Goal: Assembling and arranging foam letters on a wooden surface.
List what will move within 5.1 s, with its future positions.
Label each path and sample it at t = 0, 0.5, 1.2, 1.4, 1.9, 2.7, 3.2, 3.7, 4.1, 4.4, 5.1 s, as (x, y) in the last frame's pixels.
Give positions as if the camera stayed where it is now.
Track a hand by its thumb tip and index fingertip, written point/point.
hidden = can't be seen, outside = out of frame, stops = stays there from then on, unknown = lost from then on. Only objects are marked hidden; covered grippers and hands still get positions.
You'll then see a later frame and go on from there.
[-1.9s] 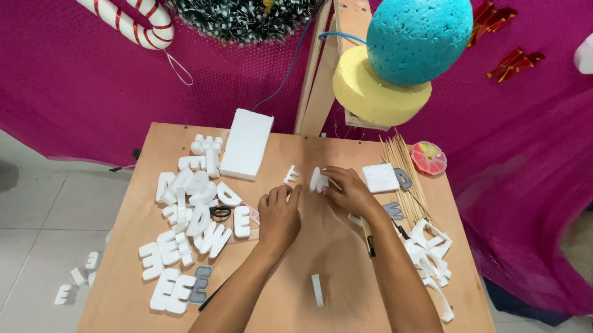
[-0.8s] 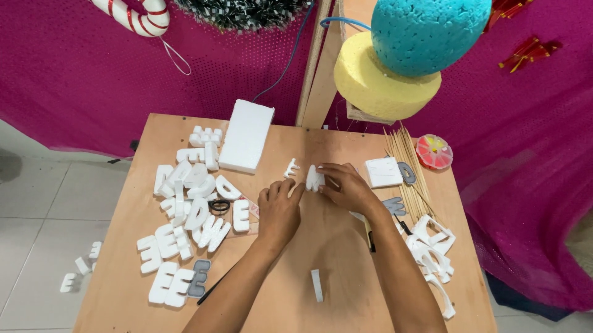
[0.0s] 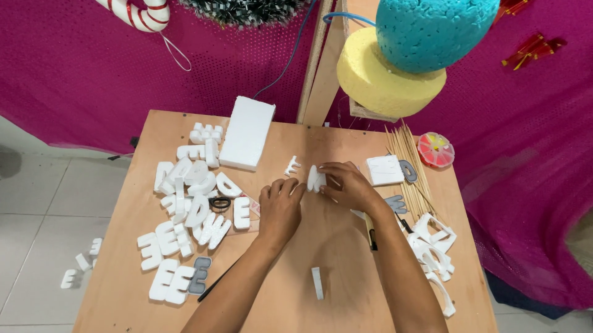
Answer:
right hand: (323, 190)/(318, 171) (323, 192)/(319, 174) (324, 194)/(318, 176) (324, 193)/(318, 175) (325, 192)/(318, 174) (324, 190)/(317, 173) (323, 189)/(317, 172) (321, 185)/(317, 168) (328, 173)/(317, 166) (323, 177)/(316, 167) (322, 180)/(314, 171)

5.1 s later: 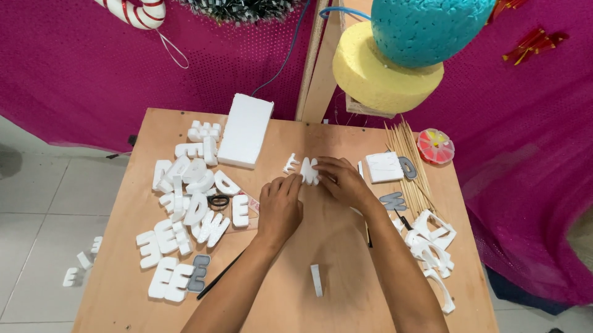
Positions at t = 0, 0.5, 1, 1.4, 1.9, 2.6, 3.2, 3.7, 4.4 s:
right hand: (321, 176)/(314, 168) (321, 179)/(314, 169) (320, 182)/(314, 168) (321, 181)/(313, 169) (321, 182)/(314, 170) (318, 186)/(314, 162) (321, 194)/(314, 162) stops

